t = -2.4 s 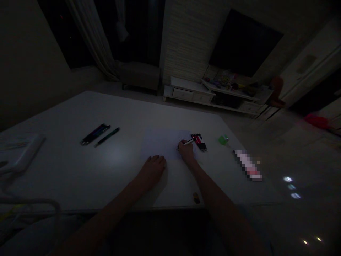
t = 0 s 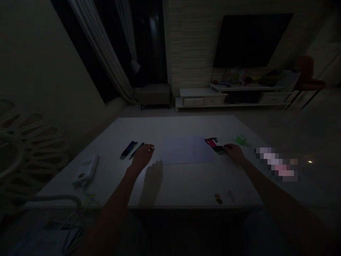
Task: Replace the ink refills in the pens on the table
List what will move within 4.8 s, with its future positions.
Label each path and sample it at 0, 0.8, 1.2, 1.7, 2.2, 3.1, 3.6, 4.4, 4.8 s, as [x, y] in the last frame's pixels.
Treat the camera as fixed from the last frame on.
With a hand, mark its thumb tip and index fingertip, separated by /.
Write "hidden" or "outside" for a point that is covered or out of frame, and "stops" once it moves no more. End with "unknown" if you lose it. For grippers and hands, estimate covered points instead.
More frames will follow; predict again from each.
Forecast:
green retractable pen: [136, 151] [155, 141] [186, 149] [186, 161] [188, 165] [185, 165] [184, 165] [183, 161] [175, 162]
left hand: [153, 150]/[153, 148] [155, 148]/[155, 151] [189, 161]/[190, 164] [183, 166]/[183, 165] [187, 167]/[187, 170] [183, 167]/[184, 167] [183, 167]/[184, 167] [181, 165]/[185, 163] [177, 162]/[177, 165]
right hand: [225, 148]/[223, 146] [213, 143]/[212, 143] [186, 157]/[183, 160] [187, 159]/[190, 167] unknown

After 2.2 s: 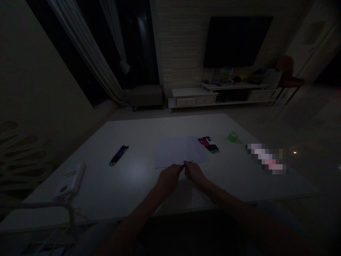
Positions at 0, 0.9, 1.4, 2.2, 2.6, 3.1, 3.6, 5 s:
green retractable pen: [182, 167] [178, 168] [178, 168] [177, 164] [168, 165] [167, 166] [167, 166] [172, 175]
thin ink refill: hidden hidden hidden hidden [178, 164] [174, 165] [175, 164] [190, 173]
left hand: [181, 169]/[181, 172] [177, 170]/[178, 170] [177, 170]/[178, 170] [175, 168]/[179, 166] [170, 166]/[171, 168] [168, 167]/[169, 169] [169, 167]/[169, 169] [167, 169]/[167, 168]

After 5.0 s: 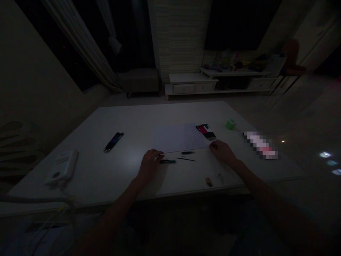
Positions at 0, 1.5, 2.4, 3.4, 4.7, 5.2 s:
green retractable pen: [168, 161] [169, 162] [171, 164] [172, 163] [173, 163] [174, 165]
thin ink refill: [186, 159] [185, 159] [180, 163] [177, 160] [177, 161] [178, 163]
left hand: [163, 156]/[164, 155] [170, 166]/[171, 161] [170, 166]/[172, 163] [170, 167]/[172, 166] stops
right hand: [211, 147]/[210, 148] [191, 160]/[192, 160] [188, 164]/[187, 165] [185, 163]/[184, 158] [182, 161]/[179, 160] [182, 162]/[180, 161]

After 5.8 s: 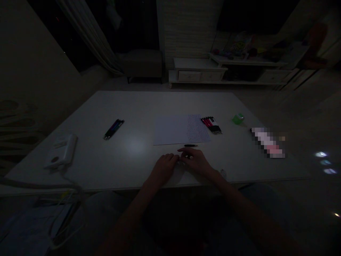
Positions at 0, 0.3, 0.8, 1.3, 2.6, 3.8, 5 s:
green retractable pen: [177, 159] [175, 157] [171, 153] [173, 154] [177, 156] stops
dark pen barrel section: [190, 146] [190, 145] [189, 145] [187, 150] [184, 155] hidden hidden
left hand: [176, 163]/[178, 161] [174, 160]/[176, 159] [171, 157]/[172, 156] [171, 158]/[173, 157] [175, 161]/[176, 157] stops
right hand: [181, 160]/[178, 151] [192, 149]/[191, 145] [194, 146]/[193, 146] [192, 151]/[191, 150] [185, 155]/[183, 153] [183, 156]/[186, 162] [183, 156]/[185, 162]

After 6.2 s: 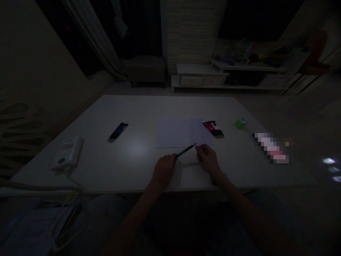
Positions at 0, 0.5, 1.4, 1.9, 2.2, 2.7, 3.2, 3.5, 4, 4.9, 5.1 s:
green retractable pen: [184, 151] [203, 147] [217, 149] [218, 149] [204, 146] [202, 133] [202, 140] [202, 139] [203, 139] [231, 127] [222, 127]
left hand: [176, 161]/[177, 156] [181, 165]/[181, 151] [180, 163]/[178, 152] stops
right hand: [196, 149]/[196, 152] [200, 148]/[196, 147] [226, 139]/[226, 141] [222, 137]/[221, 138] [211, 132]/[200, 140] [199, 126]/[196, 130] [194, 141]/[192, 144] [194, 141]/[193, 144] [195, 141]/[194, 144] [226, 131]/[229, 124] [225, 132]/[225, 126]

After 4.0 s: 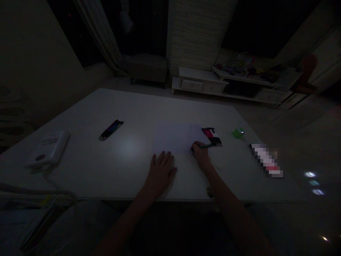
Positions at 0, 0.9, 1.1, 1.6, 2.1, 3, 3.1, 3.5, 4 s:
green retractable pen: [203, 146] [231, 136] [222, 135] stops
green retractable pen: [111, 129] [111, 129] [111, 129] [111, 129] [109, 130] [187, 145] [182, 147] [181, 156] [183, 159]
left hand: [175, 169]/[175, 157] [174, 168]/[174, 157] [174, 168]/[174, 157] [165, 159]/[167, 151] [106, 137]/[107, 140] [174, 158]/[173, 148] [174, 158]/[172, 145] [174, 162]/[177, 156] [177, 165]/[179, 159]
right hand: [193, 146]/[192, 150] [225, 139]/[228, 132] [223, 140]/[223, 134] [224, 141]/[223, 136] [227, 147]/[225, 144] [187, 155]/[185, 157] [187, 155]/[185, 158] [190, 151]/[189, 165] [190, 152]/[193, 161]

